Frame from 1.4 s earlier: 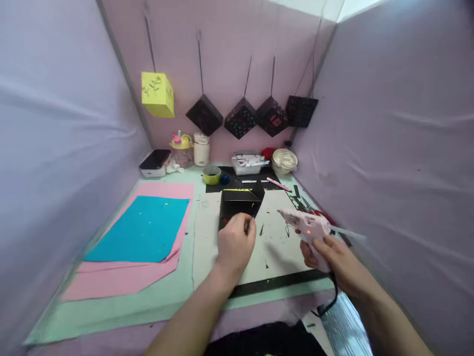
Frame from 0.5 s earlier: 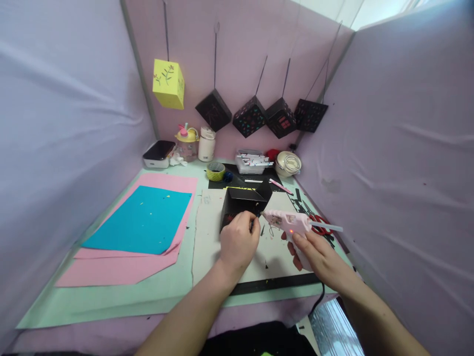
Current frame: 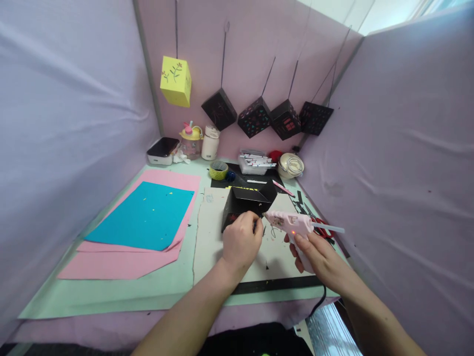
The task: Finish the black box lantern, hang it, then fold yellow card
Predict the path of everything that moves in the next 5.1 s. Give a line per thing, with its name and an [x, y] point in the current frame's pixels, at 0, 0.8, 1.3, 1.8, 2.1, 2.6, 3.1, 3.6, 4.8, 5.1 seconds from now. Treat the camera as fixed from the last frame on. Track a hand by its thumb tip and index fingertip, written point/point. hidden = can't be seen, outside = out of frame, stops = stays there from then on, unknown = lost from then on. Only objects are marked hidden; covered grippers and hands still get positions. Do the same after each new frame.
pink hot glue gun: [295, 227] [295, 228] [295, 227] [295, 227] [294, 227] [293, 223] [294, 224] [311, 220] [297, 223] [295, 225]
right hand: [294, 234]/[289, 246] [293, 235]/[289, 248] [292, 235]/[290, 249] [293, 235]/[292, 250] [292, 234]/[294, 252] [291, 231]/[296, 246] [292, 232]/[296, 247] [309, 230]/[304, 245] [293, 220]/[298, 213] [281, 208]/[282, 186]

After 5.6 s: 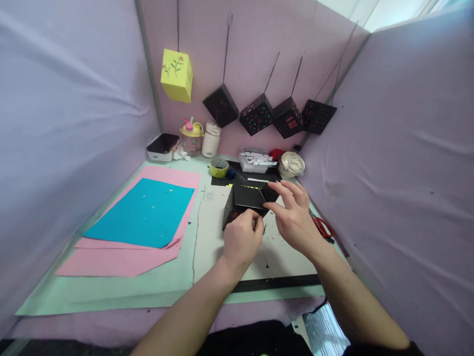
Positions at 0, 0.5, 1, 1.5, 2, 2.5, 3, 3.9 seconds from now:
left hand: [258, 219]/[260, 222] [258, 220]/[260, 222] [258, 219]/[259, 222] [258, 220]/[260, 223] [257, 219]/[259, 221] [246, 214]/[247, 217] [243, 211]/[247, 211] [244, 210]/[249, 209]
right hand: [279, 208]/[264, 207] [280, 210]/[265, 209] [281, 214]/[266, 212] [272, 202]/[264, 178] [277, 186]/[263, 196] [273, 186]/[258, 196] [274, 185]/[251, 193] [267, 191]/[245, 179]

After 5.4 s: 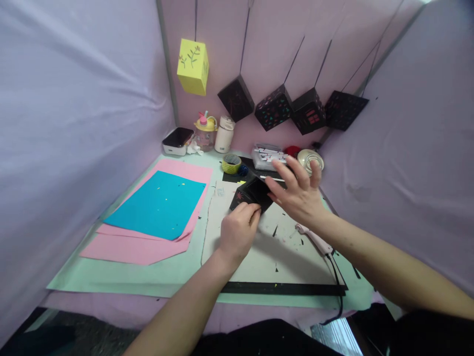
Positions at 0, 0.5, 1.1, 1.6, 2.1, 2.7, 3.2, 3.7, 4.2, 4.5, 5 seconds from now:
left hand: [258, 211]/[262, 209] [258, 211]/[262, 209] [259, 214]/[260, 205] [258, 219]/[260, 204] [258, 220]/[260, 202] [247, 204]/[242, 173] [247, 209]/[240, 177] [245, 211]/[246, 187] [247, 214]/[245, 191] stops
right hand: [273, 190]/[265, 182] [270, 202]/[266, 190] [270, 202]/[270, 187] [269, 216]/[272, 209] [267, 214]/[268, 204] [274, 208]/[270, 203] [274, 208]/[269, 202] [274, 209]/[269, 204] [275, 208]/[275, 195] [279, 208]/[282, 194] [305, 201]/[300, 207]

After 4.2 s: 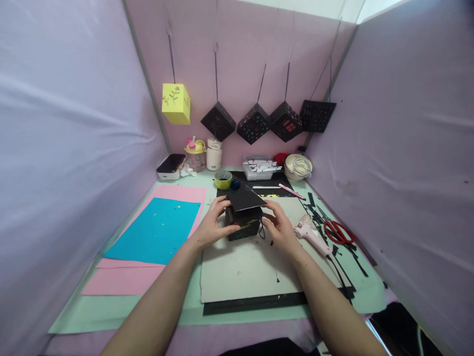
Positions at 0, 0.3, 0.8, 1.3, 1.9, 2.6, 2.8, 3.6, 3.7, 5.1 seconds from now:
black paper box lantern: [244, 216] [244, 216] [243, 216] [244, 216] [239, 215] [236, 218] [235, 219] [234, 215] stops
pink hot glue gun: [310, 232] [310, 232] [310, 231] [309, 230] [295, 225] [260, 207] [260, 207] [255, 208] [255, 208] [264, 206]
right hand: [264, 217]/[262, 205] [267, 217]/[268, 203] [292, 206]/[290, 212] [303, 234]/[315, 228] [299, 234]/[293, 242] [254, 210]/[260, 220] [255, 209]/[260, 221] [249, 207]/[258, 224] [248, 207]/[258, 224] [256, 206]/[268, 224]

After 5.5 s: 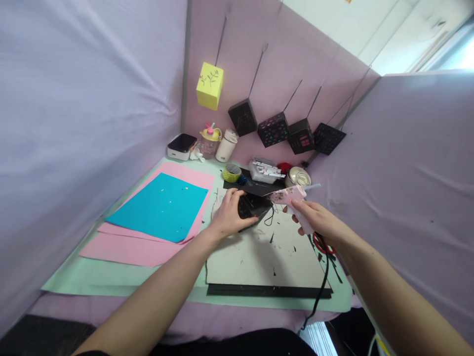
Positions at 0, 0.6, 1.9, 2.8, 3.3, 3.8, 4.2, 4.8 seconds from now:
pink hot glue gun: [295, 200] [296, 200] [293, 198] [292, 208] [295, 207] [299, 208] [300, 203] [294, 223]
right hand: [290, 198]/[286, 213] [293, 199]/[292, 216] [288, 200]/[291, 216] [287, 209]/[294, 228] [290, 211]/[296, 226] [294, 212]/[296, 225] [295, 208]/[298, 221] [292, 228]/[296, 229]

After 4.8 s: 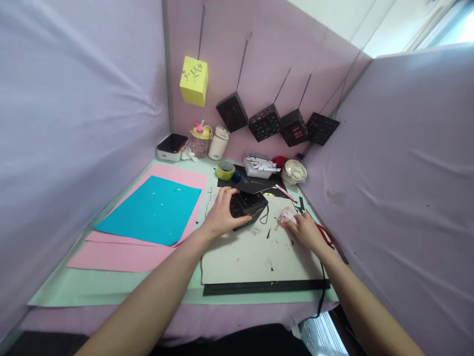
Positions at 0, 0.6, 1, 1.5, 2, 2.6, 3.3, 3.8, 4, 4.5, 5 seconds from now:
black paper box lantern: [247, 205] [248, 204] [248, 207] [252, 209] [254, 209] [254, 209] [255, 209] [254, 219] [251, 218] [250, 217] [246, 213]
left hand: [250, 217]/[240, 193] [249, 218]/[236, 192] [251, 219]/[245, 193] [249, 221]/[246, 189] [250, 219]/[251, 197] [249, 220]/[251, 198] [249, 220]/[250, 199] [242, 211]/[245, 193] [237, 206]/[242, 192] [240, 206]/[243, 196] [240, 199]/[240, 196]
right hand: [289, 223]/[293, 223] [271, 207]/[254, 199] [270, 218]/[254, 204] [278, 218]/[271, 198] [277, 219]/[267, 205] [276, 220]/[269, 201] [275, 220]/[275, 198] [283, 190]/[274, 191] [278, 187]/[268, 190] [273, 194]/[268, 197] [279, 237]/[279, 181]

